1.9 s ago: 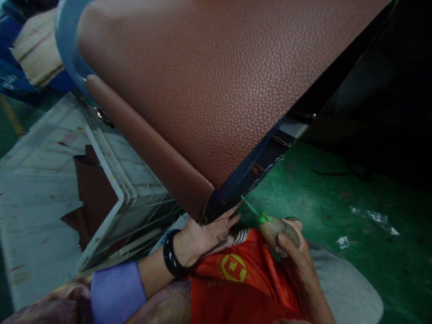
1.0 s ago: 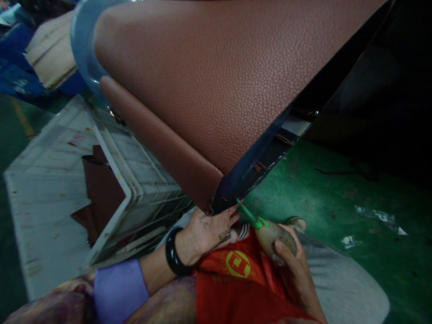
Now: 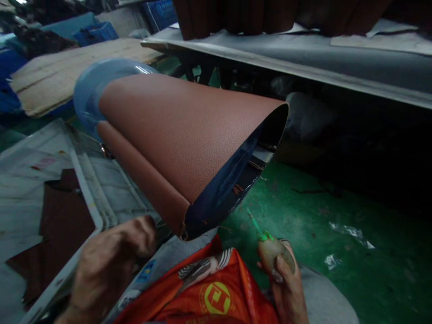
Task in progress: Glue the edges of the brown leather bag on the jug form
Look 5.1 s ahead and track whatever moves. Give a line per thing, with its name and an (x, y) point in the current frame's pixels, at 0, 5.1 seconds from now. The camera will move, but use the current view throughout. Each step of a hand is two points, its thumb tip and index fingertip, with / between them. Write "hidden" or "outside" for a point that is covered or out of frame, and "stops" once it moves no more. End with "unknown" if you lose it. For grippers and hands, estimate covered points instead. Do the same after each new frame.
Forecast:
brown leather bag: (192, 144) (211, 139)
glue bottle with green nozzle: (274, 256) (249, 272)
left hand: (140, 225)/(153, 241) (208, 222)/(201, 214)
right hand: (277, 256)/(277, 245) (249, 275)/(249, 262)

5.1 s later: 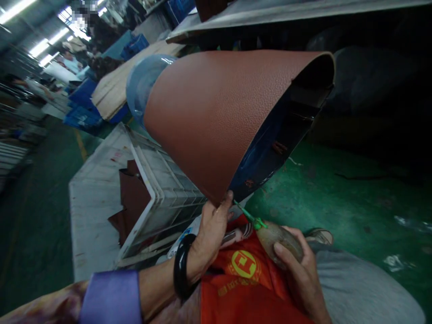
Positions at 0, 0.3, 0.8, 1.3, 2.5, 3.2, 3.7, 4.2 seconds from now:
glue bottle with green nozzle: (277, 242) (279, 246) (281, 249) (294, 238) (281, 250) (283, 257) (284, 253) (284, 249)
left hand: (234, 191)/(227, 188) (230, 195)/(225, 187) (238, 198)/(235, 189) (236, 200)/(236, 194) (234, 200)/(238, 196) (232, 199)/(236, 198) unknown
right hand: (277, 244)/(277, 235) (278, 250)/(277, 237) (280, 252)/(283, 240) (293, 238)/(299, 234) (281, 252)/(280, 240) (285, 252)/(279, 240) unknown

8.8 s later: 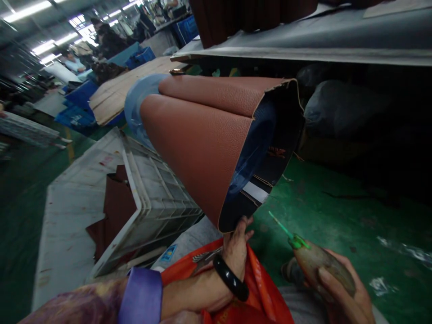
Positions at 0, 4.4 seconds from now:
glue bottle with green nozzle: (321, 268) (311, 238)
right hand: (320, 268)/(320, 253) (306, 235)/(314, 231)

